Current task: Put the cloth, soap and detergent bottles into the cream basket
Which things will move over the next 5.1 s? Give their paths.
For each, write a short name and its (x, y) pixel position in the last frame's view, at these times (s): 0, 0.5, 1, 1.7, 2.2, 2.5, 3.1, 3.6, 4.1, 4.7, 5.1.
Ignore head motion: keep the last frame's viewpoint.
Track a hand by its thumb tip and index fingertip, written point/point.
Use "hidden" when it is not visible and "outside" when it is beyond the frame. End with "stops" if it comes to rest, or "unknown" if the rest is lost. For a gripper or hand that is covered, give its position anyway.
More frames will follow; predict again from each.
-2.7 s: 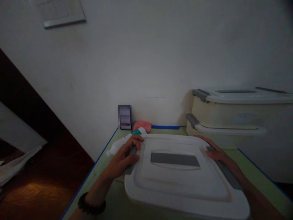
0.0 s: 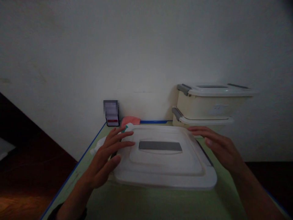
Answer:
cream plastic basket: (161, 166) (160, 164) (161, 164) (160, 164) (160, 164) (161, 165) (156, 169) (157, 172) (158, 169) (161, 164) (161, 163)
left hand: (123, 156)/(136, 145) (126, 163)/(140, 147) (127, 163)/(142, 146) (128, 162)/(141, 145) (129, 160)/(142, 146) (128, 160)/(141, 146) (130, 159)/(137, 141) (132, 152)/(138, 145) (150, 150)/(145, 141) (156, 147)/(150, 143) (155, 146)/(149, 144)
right hand: (200, 141)/(190, 135) (194, 153)/(179, 148) (194, 157)/(176, 148) (189, 157)/(173, 150) (187, 152)/(170, 145) (185, 151)/(171, 145) (142, 142)/(152, 142) (163, 149)/(156, 148) (161, 150)/(155, 147) (163, 148)/(157, 145) (161, 146)/(160, 142)

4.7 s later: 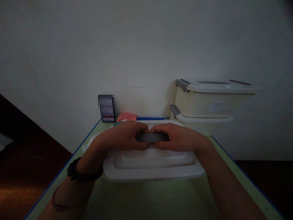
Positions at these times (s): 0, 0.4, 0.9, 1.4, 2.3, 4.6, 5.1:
white lid with grey handle: (153, 146) (154, 146) (154, 147) (150, 144) (142, 141) (228, 187) (238, 192)
cream plastic basket: (153, 163) (153, 162) (154, 162) (153, 161) (155, 162) hidden (146, 148)
left hand: (149, 145)/(144, 141) (148, 143)/(143, 141) (148, 141)/(143, 140) (152, 133)/(150, 133) (141, 134)/(145, 121) unknown
right hand: (156, 146)/(151, 142) (154, 144)/(153, 140) (161, 114)/(159, 129) (155, 133)/(154, 136) (168, 134)/(158, 127) (215, 166)/(214, 166) (218, 166)/(208, 167)

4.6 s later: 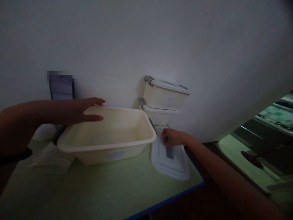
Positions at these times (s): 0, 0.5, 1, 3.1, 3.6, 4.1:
white lid with grey handle: (170, 153) (173, 153) (166, 137) stops
cream plastic basket: hidden (112, 136) (115, 135) (122, 133) (119, 134) (120, 133)
right hand: (166, 145)/(165, 145) (167, 144)/(162, 146) (132, 109)/(131, 110) (120, 109)/(129, 114) (125, 109)/(129, 114) (126, 113)/(128, 115)

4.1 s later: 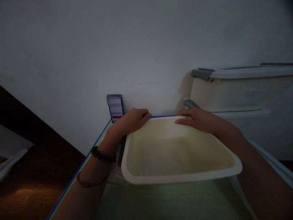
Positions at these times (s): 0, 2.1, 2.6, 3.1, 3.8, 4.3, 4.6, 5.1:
cream plastic basket: (176, 152) (172, 153) stops
pink cloth with checked trim: hidden hidden hidden (143, 107) (150, 104) (145, 119) (148, 134) (162, 133)
right hand: (175, 121)/(176, 123) (173, 122)/(172, 121) (173, 121)/(173, 123) (173, 120)/(173, 123) (180, 118)/(175, 101) (182, 131)/(171, 103) (174, 138)/(172, 136) (181, 116)/(178, 112)

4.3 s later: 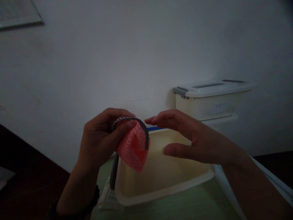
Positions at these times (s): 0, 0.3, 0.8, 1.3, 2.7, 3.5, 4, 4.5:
pink cloth with checked trim: (134, 144) (137, 157) (151, 151) (165, 136) hidden (139, 132) (146, 129) (148, 138)
left hand: (135, 123)/(133, 119) (133, 124)/(130, 122) (122, 118)/(121, 116) (140, 128)/(135, 126) unknown
right hand: (162, 152)/(153, 129) (158, 157)/(157, 155) (164, 135)/(163, 131) (171, 111)/(169, 112) (157, 159)/(147, 156) (161, 146)/(144, 129) (170, 122)/(172, 133) (183, 101)/(176, 108)

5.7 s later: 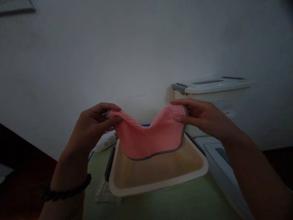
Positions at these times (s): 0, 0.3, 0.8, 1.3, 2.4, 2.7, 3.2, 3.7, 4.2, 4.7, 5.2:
pink cloth with checked trim: (149, 137) (154, 137) (153, 138) (149, 129) (158, 154) (163, 152) (162, 151) (154, 149) stops
left hand: (122, 119)/(119, 112) (117, 130)/(121, 128) (117, 136)/(121, 124) (116, 112)/(117, 114) (147, 142)/(151, 137) (146, 151)/(149, 139) (143, 143)/(143, 139) (137, 137)/(135, 133) (136, 136)/(135, 134) (137, 137)/(140, 126) (145, 138)/(148, 131)
right hand: (177, 119)/(170, 104) (182, 106)/(176, 112) (184, 117)/(178, 104) (183, 115)/(182, 118) (174, 144)/(168, 138) (180, 136)/(175, 135) (181, 137)/(187, 140) (175, 136)/(179, 140) (176, 136)/(171, 128) (175, 137)/(177, 137) (167, 139)/(162, 133)

